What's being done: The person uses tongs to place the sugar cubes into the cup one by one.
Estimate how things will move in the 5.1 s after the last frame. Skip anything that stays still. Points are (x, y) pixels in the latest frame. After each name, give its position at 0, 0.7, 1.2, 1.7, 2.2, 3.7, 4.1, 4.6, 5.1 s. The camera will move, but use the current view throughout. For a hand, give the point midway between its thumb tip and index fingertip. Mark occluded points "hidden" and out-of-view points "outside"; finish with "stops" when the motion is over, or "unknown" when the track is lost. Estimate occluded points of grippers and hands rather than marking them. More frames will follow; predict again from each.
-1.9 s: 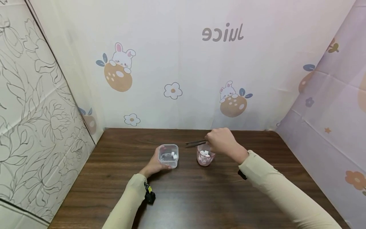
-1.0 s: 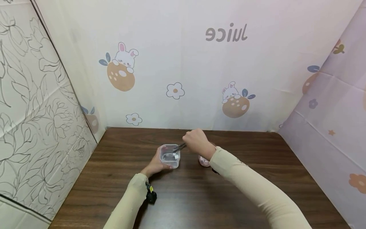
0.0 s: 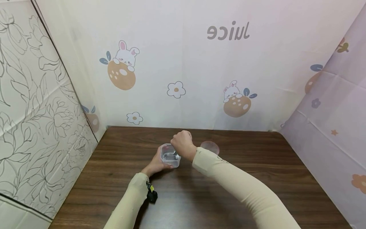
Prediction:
metal tongs: (175, 153) (175, 152) (174, 154) (174, 153) (177, 149) (208, 142) (215, 142) (222, 148) (221, 150)
white sugar cube: hidden hidden hidden hidden (173, 151) (196, 143) (203, 143) (210, 149) (210, 152)
right hand: (186, 144) (186, 144) (185, 146) (186, 146) (194, 145) (228, 143) (232, 143) (239, 150) (238, 153)

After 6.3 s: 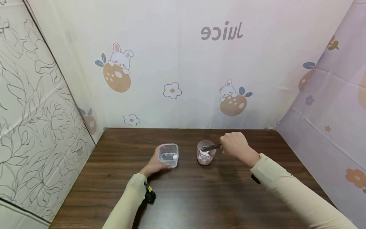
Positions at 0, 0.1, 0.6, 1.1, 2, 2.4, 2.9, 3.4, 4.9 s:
metal tongs: (213, 147) (212, 146) (204, 141) (186, 145) (175, 153) (173, 156) (173, 156) (173, 156) (186, 145)
white sugar cube: (175, 157) (175, 157) (175, 157) (175, 157) (175, 157) hidden hidden hidden (177, 148)
right hand: (231, 148) (231, 146) (223, 142) (205, 144) (187, 144) (182, 145) (181, 147) (183, 148) (206, 143)

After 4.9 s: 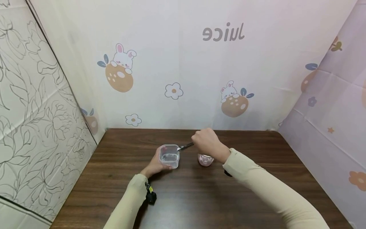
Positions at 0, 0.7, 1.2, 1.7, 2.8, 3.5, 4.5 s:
metal tongs: (187, 146) (203, 142) (213, 146) (212, 151) (215, 148) (209, 174) (198, 181)
white sugar cube: (178, 149) (194, 144) (205, 148) (204, 153) stops
right hand: (207, 143) (225, 141) (234, 146) (233, 148) (232, 150) (221, 175) (212, 182)

